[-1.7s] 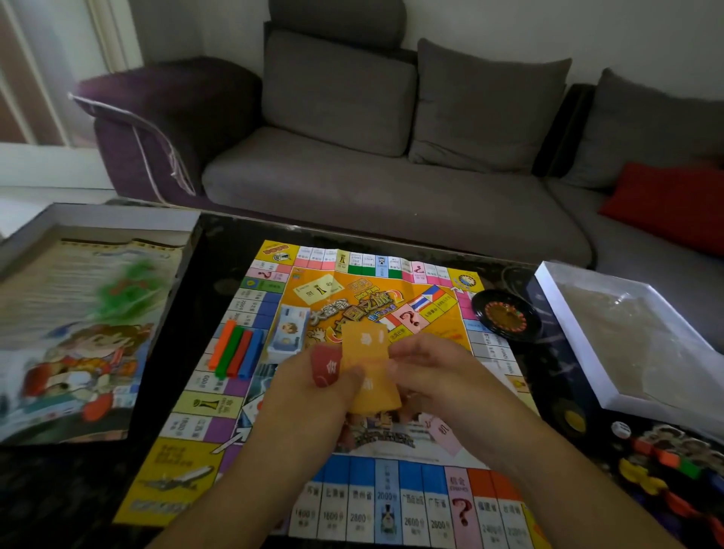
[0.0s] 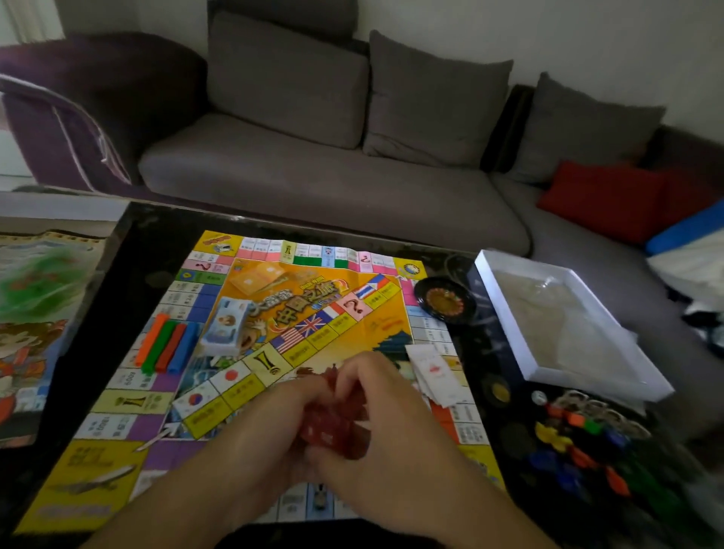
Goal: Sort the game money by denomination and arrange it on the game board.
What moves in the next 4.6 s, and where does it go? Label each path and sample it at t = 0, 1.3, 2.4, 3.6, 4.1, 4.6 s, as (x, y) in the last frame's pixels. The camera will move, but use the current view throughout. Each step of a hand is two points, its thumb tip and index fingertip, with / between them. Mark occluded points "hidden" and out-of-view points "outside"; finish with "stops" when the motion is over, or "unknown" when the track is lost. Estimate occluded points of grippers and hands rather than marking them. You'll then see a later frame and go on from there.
red card stack: (331, 419) (389, 394) stops
white card stack: (434, 374) (442, 380) (453, 380) (302, 414) (301, 388) (318, 309)
left hand: (337, 396)/(345, 421) (346, 403)/(354, 412) (343, 407)/(358, 415) unknown
right hand: (308, 451)/(336, 402) (438, 396)/(427, 342) (445, 394)/(445, 364) (278, 461)/(272, 338) (273, 417)/(309, 386) (318, 334)/(325, 329)

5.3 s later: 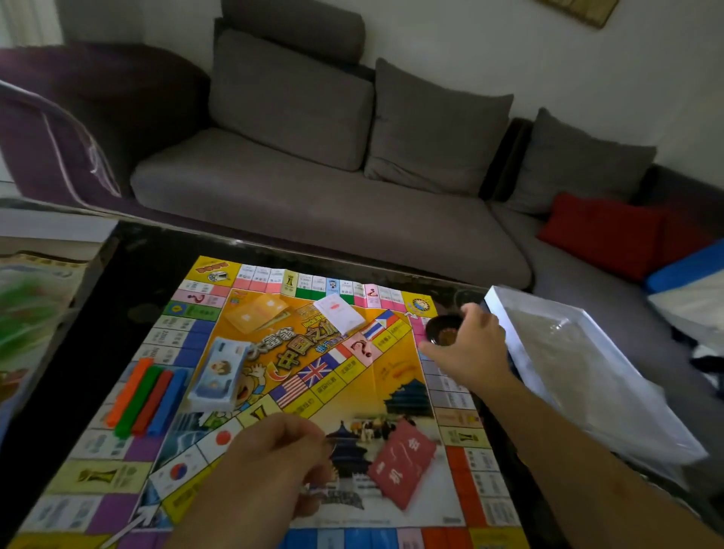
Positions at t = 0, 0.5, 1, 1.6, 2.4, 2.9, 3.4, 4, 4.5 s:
black roulette wheel: (448, 334) (459, 335) (369, 386) (293, 449) (307, 449) stops
character token with blue base: (670, 515) (670, 515) (670, 515) (670, 515) (670, 515) (670, 515) (670, 515) (677, 505) (696, 538)
character token with green base: (636, 498) (636, 498) (636, 498) (636, 498) (636, 498) (636, 498) (636, 498) (636, 498) (652, 515)
left hand: (326, 456)/(327, 457) (324, 460)/(332, 461) (276, 436)/(286, 435) (245, 449)/(252, 442) outside outside outside outside outside
right hand: (420, 343)/(463, 314) (436, 347)/(488, 318) (336, 444)/(380, 344) (250, 523)/(323, 376) outside outside outside (667, 503)/(661, 495) (678, 510)/(667, 516)

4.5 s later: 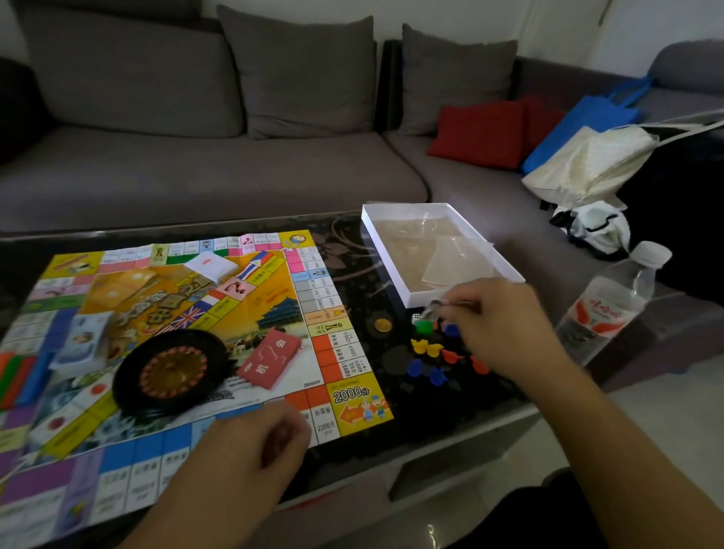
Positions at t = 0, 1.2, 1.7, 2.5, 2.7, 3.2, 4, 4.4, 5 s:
character token with blue base: (451, 325) (364, 383) stops
character token with green base: (427, 321) (344, 389) stops
character token with red base: hidden hidden hidden (375, 391) (373, 399) (369, 406) stops
character token with orange base: hidden (435, 319) (361, 369) (353, 404) (352, 404) (349, 413) stops
blue plastic stick: (35, 378) (35, 378) (35, 378) (35, 378) (35, 378) (35, 378) (35, 378) (198, 364) (192, 383)
red plastic stick: (17, 381) (17, 381) (17, 381) (17, 381) (17, 381) (17, 381) outside (140, 385) (133, 386)
green plastic stick: (7, 377) (7, 377) (7, 377) (7, 377) (7, 377) (7, 377) outside (128, 389) (122, 389)
orange plastic stick: outside outside outside outside outside outside outside (128, 367) (107, 398)
left hand: (313, 430)/(311, 435) (316, 386)/(331, 363) (357, 384)/(364, 363) (346, 410)/(351, 405) (348, 408)/(350, 403) (247, 384)/(250, 383) outside (160, 410)/(142, 346) (136, 409)/(141, 400)
right hand: (436, 310)/(429, 318) (441, 312)/(435, 313) (353, 366)/(348, 372) (369, 388)/(356, 388) (371, 389)/(356, 385) (382, 367)/(365, 376) (179, 398)/(139, 417) (127, 377)/(119, 375) (167, 405)/(170, 390)

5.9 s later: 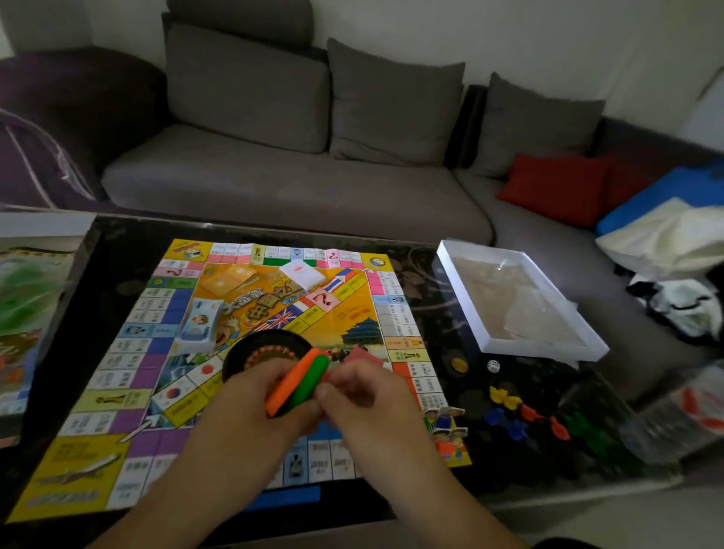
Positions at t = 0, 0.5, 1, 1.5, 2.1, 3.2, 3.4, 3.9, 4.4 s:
red plastic stick: (396, 317) (442, 298) (441, 319) stops
green plastic stick: (307, 383) (302, 343) (299, 333) (284, 301) (300, 236) (306, 238) stops
orange plastic stick: (292, 381) (283, 343) (284, 332) (260, 317) (214, 287) (121, 307) (105, 292) (97, 307) (90, 321)
left hand: (329, 402)/(327, 381) (316, 366)/(319, 347) (308, 344)/(309, 333) (271, 319)/(280, 317) (219, 278)/(221, 286) (91, 322)/(72, 323) (60, 317)/(66, 326) (61, 294)/(75, 298) (140, 316)/(152, 318)
right hand: (318, 385)/(316, 387) (441, 293)/(452, 307) (321, 307)/(327, 322) (276, 305)/(275, 313) (309, 237)/(306, 232) (117, 289)/(118, 306) (94, 294)/(111, 296) (156, 285)/(150, 271) (196, 328)/(209, 316)

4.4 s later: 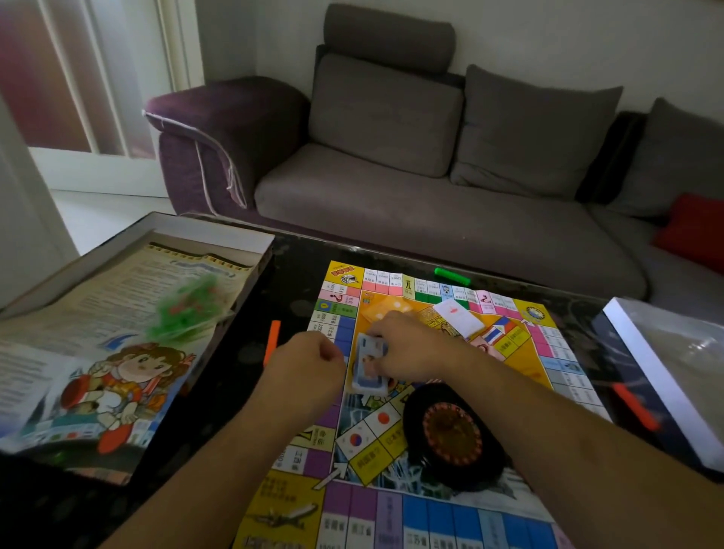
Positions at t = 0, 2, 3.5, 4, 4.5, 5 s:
stack of game money: (371, 363) (543, 520) (505, 510) (560, 546) (529, 522) (529, 521)
blue game banknote: hidden hidden hidden hidden (596, 525) (686, 465)
left hand: (336, 355)/(346, 359) (563, 521)/(554, 491) (527, 505)/(521, 472) (604, 538)/(597, 526) (565, 527)/(547, 487) (555, 521)/(538, 487)
right hand: (368, 369)/(377, 356) (546, 543)/(552, 453) outside (577, 538)/(598, 548) (586, 520)/(597, 528) (671, 459)/(677, 472)

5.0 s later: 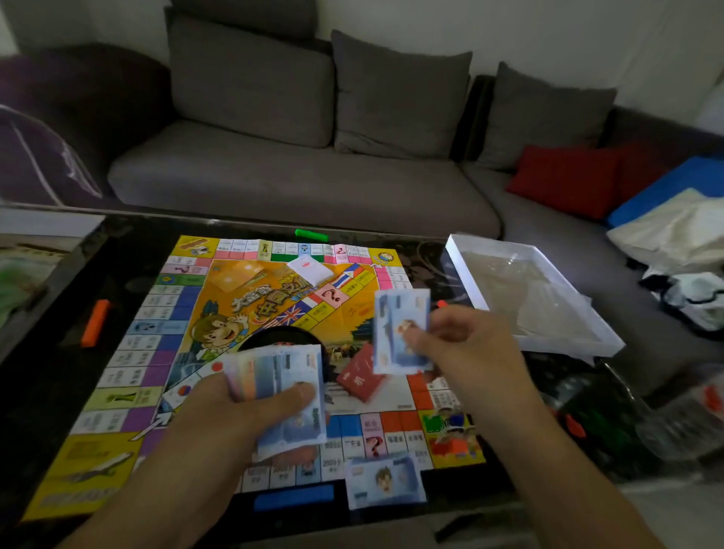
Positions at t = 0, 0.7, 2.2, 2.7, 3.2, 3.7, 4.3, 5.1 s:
stack of game money: (279, 398) (291, 389) (265, 377) (255, 365) (220, 285) (215, 287) (175, 327) (74, 324)
blue game banknote: (403, 331) (448, 330) stops
blue game banknote: hidden hidden (316, 363) (312, 339) (352, 227) (343, 233) (335, 237) (335, 237)
blue game banknote: hidden hidden hidden hidden hidden hidden (231, 307) (153, 313)
left hand: (308, 395)/(302, 375) (326, 388)/(316, 373) (295, 369)/(291, 353) (285, 355)/(278, 334) (254, 268)/(244, 275) (242, 281)/(238, 276) (199, 307)/(212, 295) (113, 319)/(108, 310)
right hand: (403, 331)/(407, 339) (447, 328)/(459, 332) (312, 358)/(307, 362) (319, 338)/(328, 345) (360, 227)/(364, 228) (354, 234)/(359, 223) (224, 303)/(231, 304) (135, 317)/(137, 305)

